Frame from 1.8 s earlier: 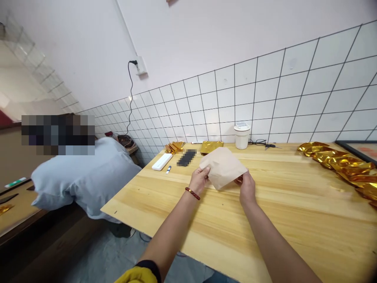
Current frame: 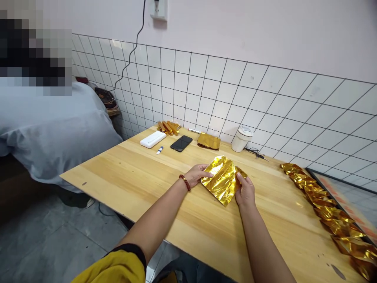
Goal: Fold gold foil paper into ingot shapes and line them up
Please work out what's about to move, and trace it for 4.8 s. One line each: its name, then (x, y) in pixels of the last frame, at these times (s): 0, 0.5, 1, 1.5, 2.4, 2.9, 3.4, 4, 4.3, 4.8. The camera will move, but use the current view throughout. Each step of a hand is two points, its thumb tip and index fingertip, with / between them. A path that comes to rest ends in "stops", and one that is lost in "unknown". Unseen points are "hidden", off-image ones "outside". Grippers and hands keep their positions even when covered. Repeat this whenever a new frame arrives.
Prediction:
gold foil paper sheet with tan back: (223, 179) (214, 170) (212, 170) (209, 163) (210, 165) (215, 165) (218, 165) (221, 171) (223, 173) (215, 173)
left hand: (215, 177)/(216, 171) (206, 159)/(205, 159) (207, 165)/(207, 159) (199, 157)/(202, 154) (198, 156)/(201, 155) (203, 159)/(206, 156) (203, 158)/(201, 158) (209, 161)/(211, 166) (209, 162)/(210, 161) (208, 161)/(209, 161)
right hand: (236, 173)/(237, 170) (230, 174)/(232, 176) (228, 175)/(230, 177) (217, 187)/(222, 170) (229, 176)/(232, 170) (232, 174)/(232, 177) (235, 174)/(236, 176) (244, 171)/(241, 171) (234, 175)/(240, 170) (229, 179)/(232, 169)

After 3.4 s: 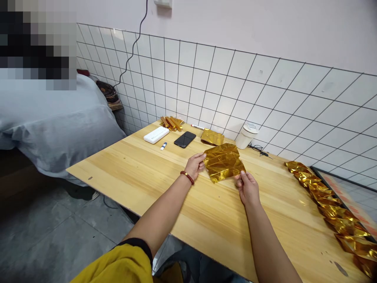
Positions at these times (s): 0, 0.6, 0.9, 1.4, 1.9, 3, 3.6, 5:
gold foil paper sheet with tan back: (224, 162) (227, 168) (229, 171) (221, 170) (225, 172) (227, 169) (220, 163) (222, 173)
left hand: (208, 155)/(205, 155) (214, 158)/(216, 163) (214, 159)/(214, 158) (213, 158)/(214, 158) (219, 168)/(218, 162) (219, 167)/(216, 162) (211, 160)/(204, 151) (212, 169)/(211, 164)
right hand: (241, 171)/(240, 174) (250, 169)/(246, 168) (239, 173)/(245, 167) (234, 176)/(237, 166) (234, 174)/(236, 170) (235, 172)/(235, 172) (233, 173)/(239, 165) (233, 175)/(233, 172)

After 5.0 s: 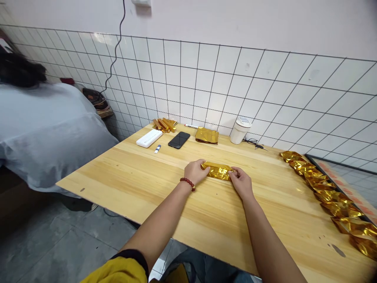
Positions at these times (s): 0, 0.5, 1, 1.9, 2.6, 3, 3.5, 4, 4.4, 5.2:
gold foil paper sheet with tan back: (218, 171) (218, 170) (218, 172) (216, 176) (215, 179) (214, 177) (214, 171) (223, 167) (217, 170) (215, 169)
left hand: (208, 168)/(207, 162) (203, 171)/(205, 158) (202, 172)/(207, 171) (203, 165)/(205, 164) (207, 165)/(209, 163) (207, 170)/(211, 168) (202, 163)/(203, 158) (211, 157)/(211, 163) (215, 164)/(214, 164) (214, 162)/(216, 162)
right hand: (229, 171)/(230, 168) (226, 176)/(230, 165) (231, 173)/(229, 174) (227, 171)/(224, 175) (227, 171)/(226, 174) (218, 178)/(220, 178) (221, 177)/(222, 177) (229, 169)/(228, 172) (224, 172)/(224, 174) (221, 176)/(223, 178)

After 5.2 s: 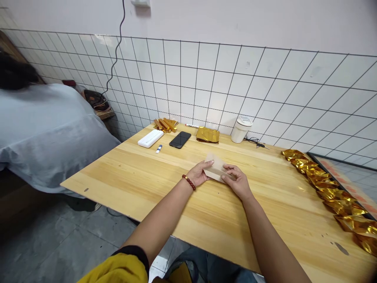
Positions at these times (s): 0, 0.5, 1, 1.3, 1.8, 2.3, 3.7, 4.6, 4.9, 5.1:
gold foil paper sheet with tan back: (216, 168) (217, 163) (221, 164) (222, 163) (217, 158) (222, 166) stops
left hand: (215, 161)/(217, 161) (212, 159)/(211, 158) (219, 167)/(215, 161) (216, 162)/(214, 161) (204, 158)/(208, 157) (210, 158)/(213, 159) (207, 163)/(208, 160) (210, 159)/(209, 161) (208, 160)/(209, 161) (207, 162)/(208, 160)
right hand: (222, 175)/(224, 177) (227, 170)/(236, 158) (232, 168)/(236, 161) (234, 166)/(233, 164) (230, 171)/(235, 158) (237, 165)/(235, 166) (232, 171)/(232, 167) (233, 167)/(231, 164) (231, 170)/(230, 166) (233, 171)/(232, 166)

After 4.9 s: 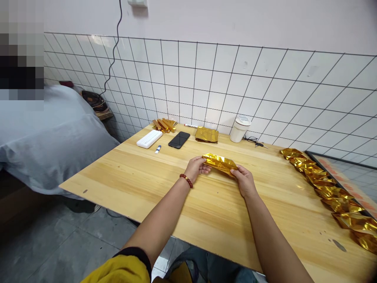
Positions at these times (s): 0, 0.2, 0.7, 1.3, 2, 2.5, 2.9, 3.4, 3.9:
left hand: (207, 160)/(208, 161) (206, 161)/(207, 160) (203, 161)/(204, 159) (205, 156)/(204, 158) (215, 164)/(205, 150) (219, 171)/(218, 165) (215, 163)/(211, 161) (219, 165)/(216, 164) (217, 161)/(215, 160)
right hand: (229, 170)/(229, 165) (232, 170)/(231, 166) (227, 173)/(229, 166) (231, 173)/(225, 171) (227, 170)/(231, 162) (229, 170)/(230, 165) (224, 170)/(223, 167) (223, 169)/(222, 166) (220, 172)/(219, 171)

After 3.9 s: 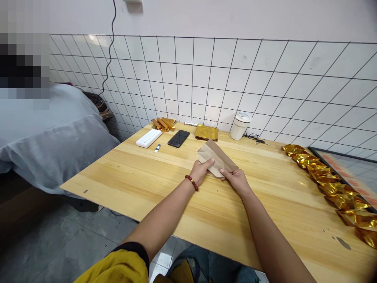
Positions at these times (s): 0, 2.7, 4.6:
gold foil paper sheet with tan back: (217, 160) (210, 156) (210, 154)
left hand: (216, 159)/(214, 158) (207, 156)/(207, 153) (207, 157)/(207, 154)
right hand: (219, 170)/(218, 169) (232, 268)/(237, 275) unknown

